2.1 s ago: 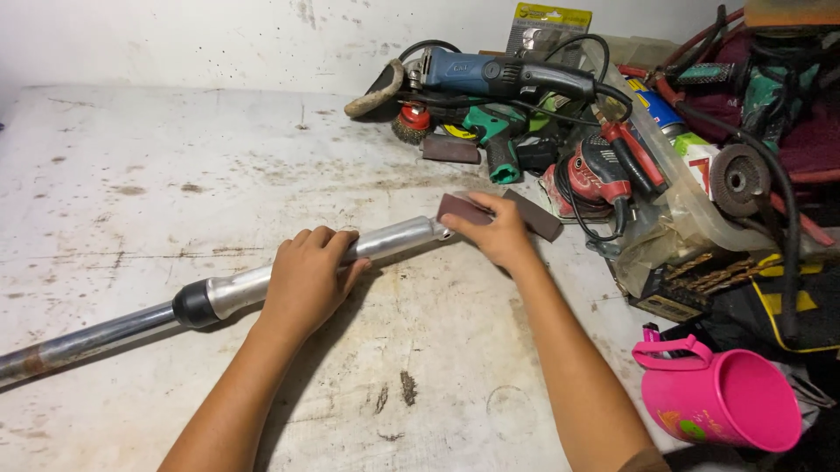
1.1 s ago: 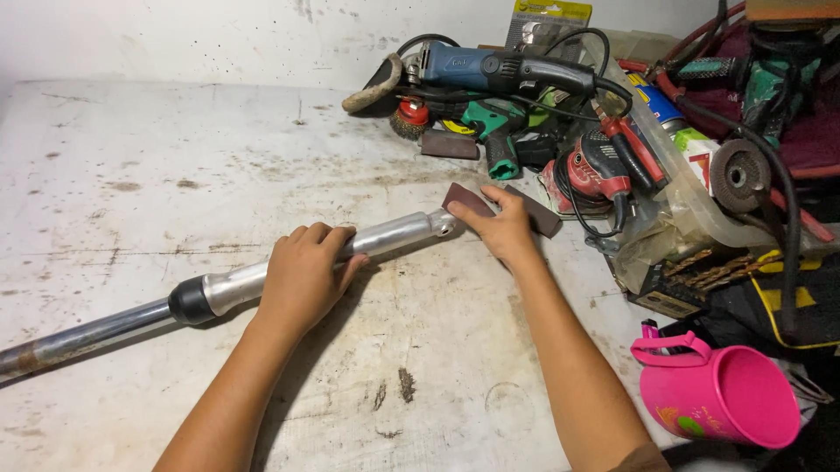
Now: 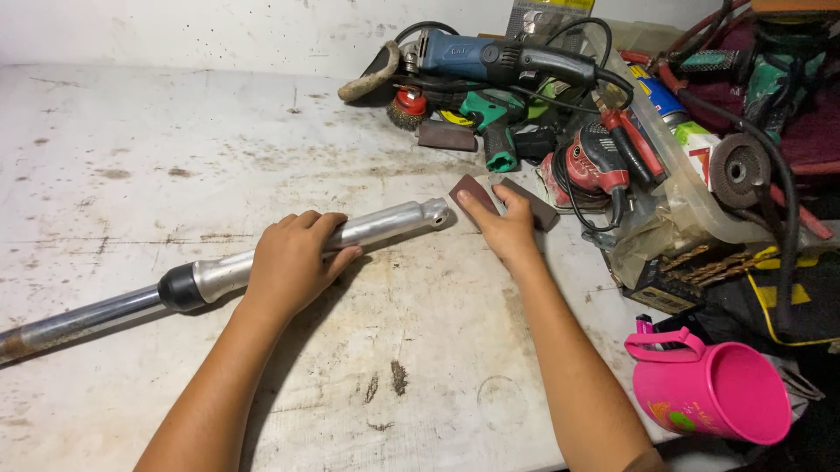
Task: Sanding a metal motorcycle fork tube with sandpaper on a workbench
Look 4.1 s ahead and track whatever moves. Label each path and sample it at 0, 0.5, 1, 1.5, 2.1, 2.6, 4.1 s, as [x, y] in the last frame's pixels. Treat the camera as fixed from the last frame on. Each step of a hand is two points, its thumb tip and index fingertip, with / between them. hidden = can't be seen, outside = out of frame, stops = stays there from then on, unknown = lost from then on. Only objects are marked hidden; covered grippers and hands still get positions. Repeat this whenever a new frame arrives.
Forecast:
folded maroon sandpaper piece: [474, 199] [470, 203] [453, 205] [437, 228] [434, 192] [436, 221] [436, 200]
right hand: [472, 195]/[483, 198] [458, 201]/[472, 204] [437, 206]/[458, 211] [428, 230]/[447, 220] [427, 193]/[443, 183] [428, 215]/[440, 198] [425, 198]/[436, 189]

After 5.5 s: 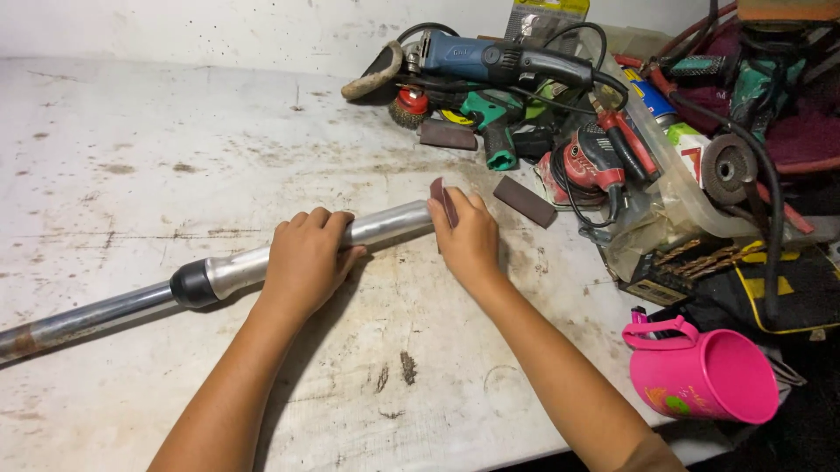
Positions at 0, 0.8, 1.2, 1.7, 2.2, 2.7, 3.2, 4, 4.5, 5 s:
silver metal motorcycle fork tube: [234, 273] [234, 278] [240, 298] [237, 297] stops
folded maroon sandpaper piece: [444, 206] [490, 208] [481, 219] [467, 223] [460, 215] [465, 219] [466, 219] [463, 216] [455, 212] [472, 224]
left hand: [356, 253]/[348, 220] [348, 269]/[354, 229] [356, 291]/[357, 252] [365, 287]/[355, 252] stops
right hand: [432, 204]/[443, 197] [488, 203]/[489, 187] [489, 209]/[481, 205] [459, 218]/[480, 232] [446, 214]/[477, 225] [449, 220]/[478, 230] [451, 220]/[483, 233] [447, 215]/[479, 228] [444, 210]/[471, 223] [457, 223]/[486, 236]

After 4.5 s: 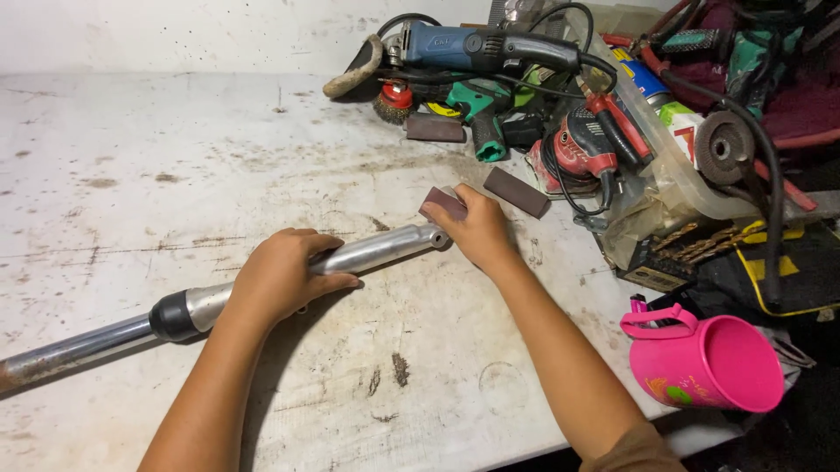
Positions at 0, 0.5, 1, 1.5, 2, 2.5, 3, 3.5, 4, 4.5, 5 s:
folded maroon sandpaper piece: [444, 206] [461, 217] [450, 206] [454, 210] [456, 213] [449, 204] [460, 215] [450, 202] [459, 213] [454, 208] [452, 202]
right hand: [431, 204]/[461, 217] [445, 216]/[476, 228] [433, 203]/[464, 220] [438, 206]/[469, 225] [438, 209]/[471, 226] [433, 201]/[466, 217] [445, 209]/[473, 230] [434, 197]/[464, 219] [445, 207]/[473, 228] [436, 208]/[468, 219] [441, 196]/[463, 213]

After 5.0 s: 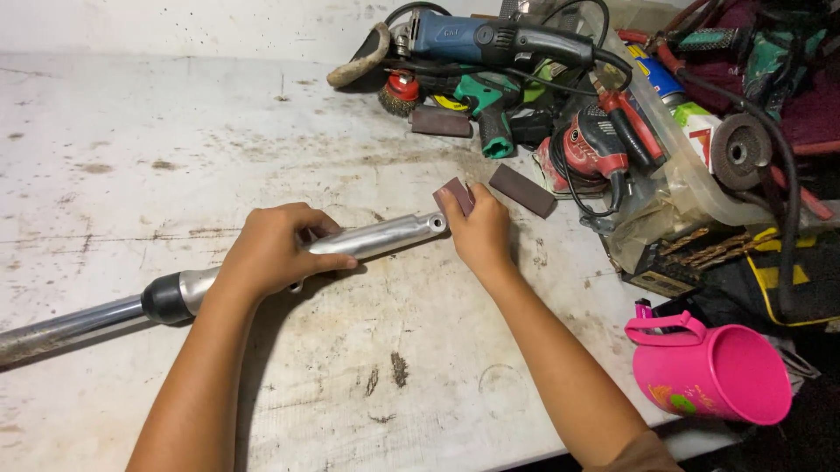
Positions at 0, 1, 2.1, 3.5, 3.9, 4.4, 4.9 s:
silver metal motorcycle fork tube: [215, 283] [214, 275] [218, 301] stops
folded maroon sandpaper piece: [454, 199] [456, 199] [448, 202] [459, 225] [457, 219] [459, 219] [447, 217]
left hand: [351, 266]/[335, 237] [348, 246]/[336, 232] [348, 280]/[342, 249] [350, 291]/[347, 258] [351, 290]/[347, 258] [352, 294]/[348, 261] [352, 285]/[345, 256]
right hand: [444, 194]/[465, 211] [445, 195]/[465, 216] [430, 205]/[453, 214] [439, 229]/[472, 238] [436, 222]/[464, 229] [442, 220]/[464, 233] [427, 217]/[444, 223]

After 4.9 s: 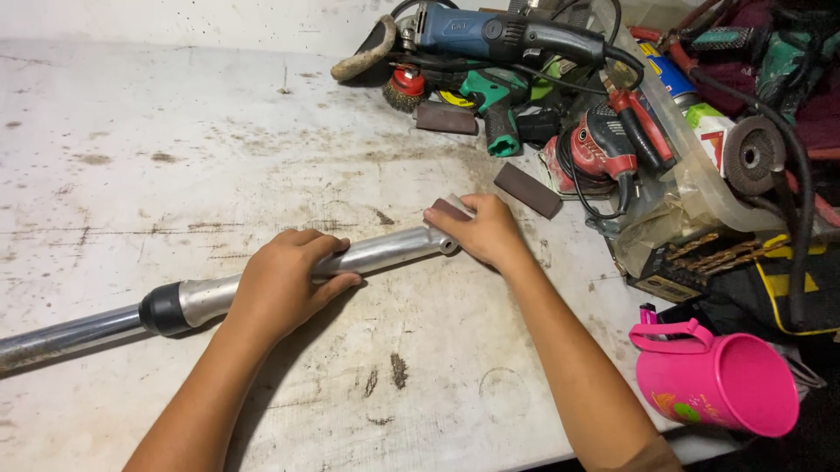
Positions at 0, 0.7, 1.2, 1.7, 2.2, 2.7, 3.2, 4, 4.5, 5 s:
folded maroon sandpaper piece: [449, 214] [482, 207] [445, 222] [452, 200] [450, 204] [452, 209] [452, 207] [451, 207] [453, 207] [459, 200]
left hand: [351, 281]/[344, 251] [350, 283]/[344, 253] [344, 257]/[337, 227] [347, 262]/[342, 232] stops
right hand: [428, 213]/[446, 220] [477, 192]/[492, 200] [439, 219]/[455, 209] [442, 192]/[471, 184] [442, 195]/[441, 189] [439, 209]/[436, 202] [438, 211]/[438, 199] [432, 219]/[436, 196] [434, 219]/[435, 196] [442, 211]/[444, 187]

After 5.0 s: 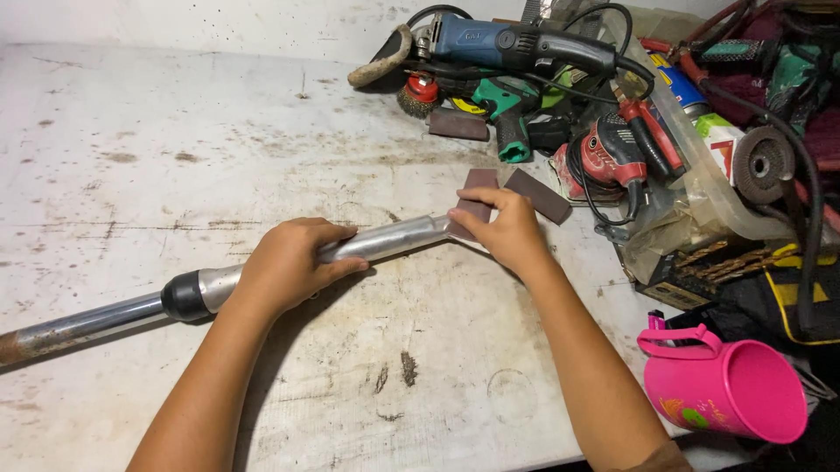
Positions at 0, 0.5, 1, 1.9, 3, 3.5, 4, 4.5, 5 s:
folded maroon sandpaper piece: [472, 206] [466, 210] [464, 217] [457, 222] [450, 224] [457, 218] [463, 215] stops
right hand: [455, 216]/[458, 193] [448, 219]/[451, 197] [450, 229]/[452, 211] [446, 236]/[446, 218] [439, 247]/[439, 226] [444, 238]/[447, 219] [445, 229]/[450, 210] [450, 223]/[453, 205] [450, 225]/[454, 204]

